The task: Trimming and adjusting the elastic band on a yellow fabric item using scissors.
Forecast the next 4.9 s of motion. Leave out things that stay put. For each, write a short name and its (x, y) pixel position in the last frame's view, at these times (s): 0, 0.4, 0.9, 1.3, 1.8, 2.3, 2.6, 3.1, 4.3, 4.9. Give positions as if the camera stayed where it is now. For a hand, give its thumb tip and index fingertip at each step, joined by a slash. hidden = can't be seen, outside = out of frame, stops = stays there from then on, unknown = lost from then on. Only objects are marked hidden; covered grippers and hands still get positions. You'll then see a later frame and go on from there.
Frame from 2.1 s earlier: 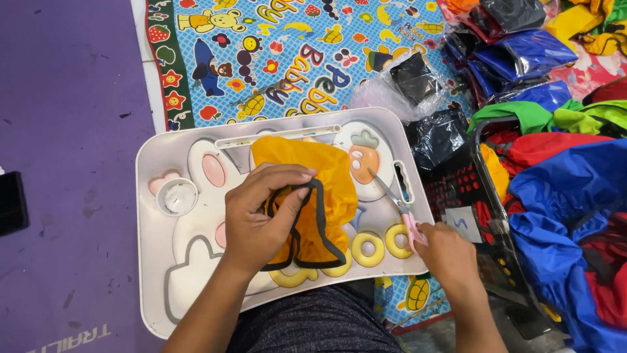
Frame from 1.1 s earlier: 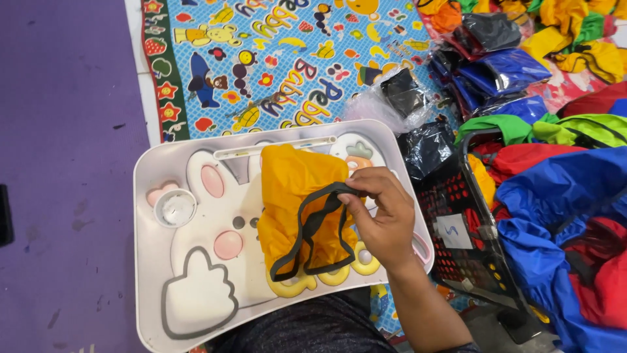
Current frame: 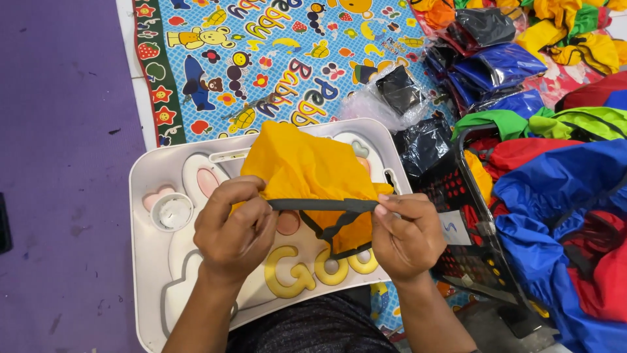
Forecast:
yellow fabric cover with dark elastic band: (313, 181) (291, 188) (294, 190) (293, 190) (300, 194) (318, 190) (303, 189) (306, 202) (274, 200) (267, 198)
left hand: (261, 186)/(268, 209) (340, 225)/(349, 189) (342, 212)/(347, 207) (338, 215)/(338, 213) (314, 204)/(315, 212) (270, 191)/(267, 204) (216, 178)/(221, 194) (215, 198)/(217, 198) (313, 214)/(320, 208) (299, 214)/(291, 201)
right hand: (377, 197)/(377, 211) (362, 208)/(370, 213) (357, 209)/(355, 211) (362, 209)/(359, 210) (355, 212)/(360, 207) (375, 208)/(383, 210) (409, 203)/(417, 205) (402, 200)/(401, 198) (347, 224)/(368, 230) (344, 233)/(345, 239)

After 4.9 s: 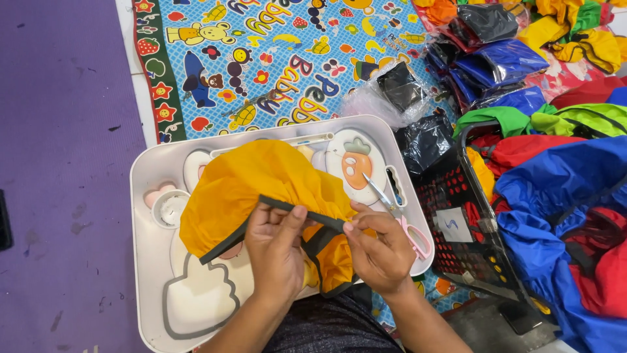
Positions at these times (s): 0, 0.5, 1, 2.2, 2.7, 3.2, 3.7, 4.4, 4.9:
yellow fabric cover with dark elastic band: (266, 194) (255, 195) (186, 166) (285, 183) (290, 182) (267, 182) (294, 184) (252, 190) (265, 188)
left hand: (299, 210)/(292, 197) (259, 211)/(259, 202) (225, 199)/(200, 172) (225, 216)/(244, 214) (265, 219)/(277, 218) (193, 223)/(211, 215) (264, 205)/(272, 228) (294, 217)/(300, 222) (275, 216)/(286, 214)
right hand: (346, 229)/(347, 235) (319, 237)/(333, 214) (347, 212)/(356, 212) (371, 199)/(366, 208) (329, 210)/(324, 208) (370, 191)/(366, 197) (334, 201)/(330, 205) (315, 219)/(304, 216) (347, 209)/(343, 212)

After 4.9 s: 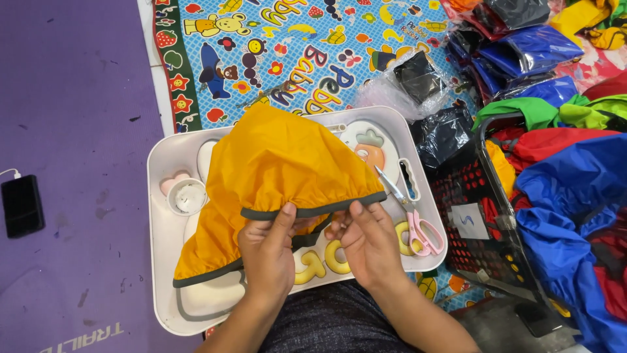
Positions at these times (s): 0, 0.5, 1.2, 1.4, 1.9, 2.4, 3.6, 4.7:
left hand: (288, 209)/(299, 207) (295, 217)/(305, 213) (319, 225)/(314, 211) (321, 223)/(318, 214) (317, 222)/(312, 213) (313, 219)/(308, 205) (264, 203)/(272, 201) (272, 210)/(281, 209)
right hand: (361, 204)/(357, 207) (358, 212)/(351, 216) (336, 224)/(339, 211) (339, 218)/(340, 210) (339, 223)/(343, 211) (356, 213)/(352, 212) (360, 214)/(366, 211) (366, 201)/(368, 196)

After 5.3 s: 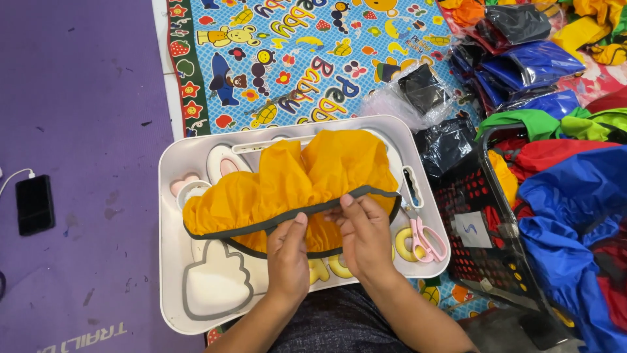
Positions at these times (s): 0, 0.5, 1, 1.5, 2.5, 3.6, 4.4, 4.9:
yellow fabric cover with dark elastic band: (294, 191) (320, 186) (320, 182) (320, 186) (306, 203) (310, 199) stops
left hand: (297, 220)/(303, 240) (290, 219)/(297, 214) (313, 215)/(321, 208) (314, 226)/(320, 214) (324, 237)/(325, 228) (319, 231)/(322, 231) (322, 230)/(325, 220) (324, 231)/(327, 219)
right hand: (343, 203)/(338, 211) (380, 184)/(364, 176) (381, 192)/(366, 186) (355, 204)/(346, 206) (337, 230)/(341, 222) (338, 224)/(338, 218) (335, 227)/(338, 221) (345, 224)/(353, 214)

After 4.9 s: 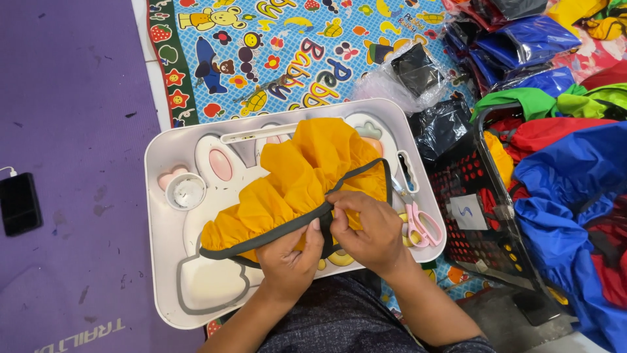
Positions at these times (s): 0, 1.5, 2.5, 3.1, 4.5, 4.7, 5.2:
yellow fabric cover with dark elastic band: (299, 190) (298, 181) (289, 183) stops
pink-handled scissors: (407, 198) (409, 204) (375, 219) (372, 218) (372, 218) (372, 219) (377, 215)
left hand: (313, 221)/(316, 208) (298, 203)/(301, 191) (297, 205)/(301, 201) (301, 208)/(303, 202) (300, 208)/(301, 204) (299, 208)/(301, 203) (297, 206)/(298, 199)
right hand: (334, 212)/(342, 202) (426, 241)/(432, 234) (399, 252)/(401, 231) (398, 249)/(398, 228) (395, 247)/(396, 231) (395, 248)/(395, 231) (400, 249)/(400, 227)

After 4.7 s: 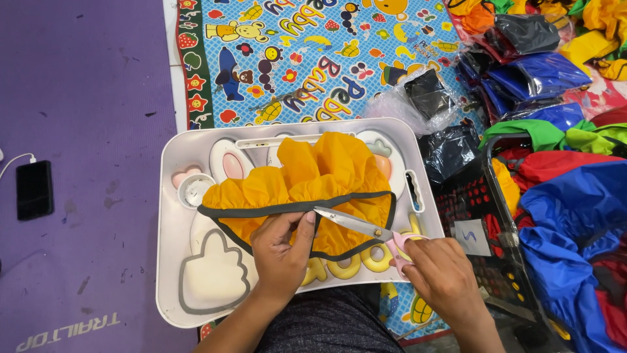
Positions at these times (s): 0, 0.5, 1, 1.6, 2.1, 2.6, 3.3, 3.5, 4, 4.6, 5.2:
pink-handled scissors: (382, 233) (388, 231) (378, 235) (379, 232) (379, 230) (380, 233) (388, 233) (379, 234) (430, 212) (417, 230) hidden
left hand: (313, 217)/(314, 213) (311, 215)/(313, 208) (311, 218)/(312, 210) (313, 218)/(313, 212) (312, 216)/(313, 211) (312, 218)/(313, 210) (314, 219)/(314, 207) (313, 219)/(314, 207) (295, 200)/(303, 197) (277, 193)/(303, 190) (314, 219)/(324, 210)
right hand: (404, 265)/(404, 247) (408, 266)/(410, 244) (397, 269)/(400, 250) (399, 267)/(402, 246) (399, 267)/(401, 245) (402, 267)/(402, 247) (403, 268)/(405, 247) (399, 269)/(401, 248) (438, 259)/(444, 239) (423, 264)/(430, 261) (393, 237)/(392, 223)

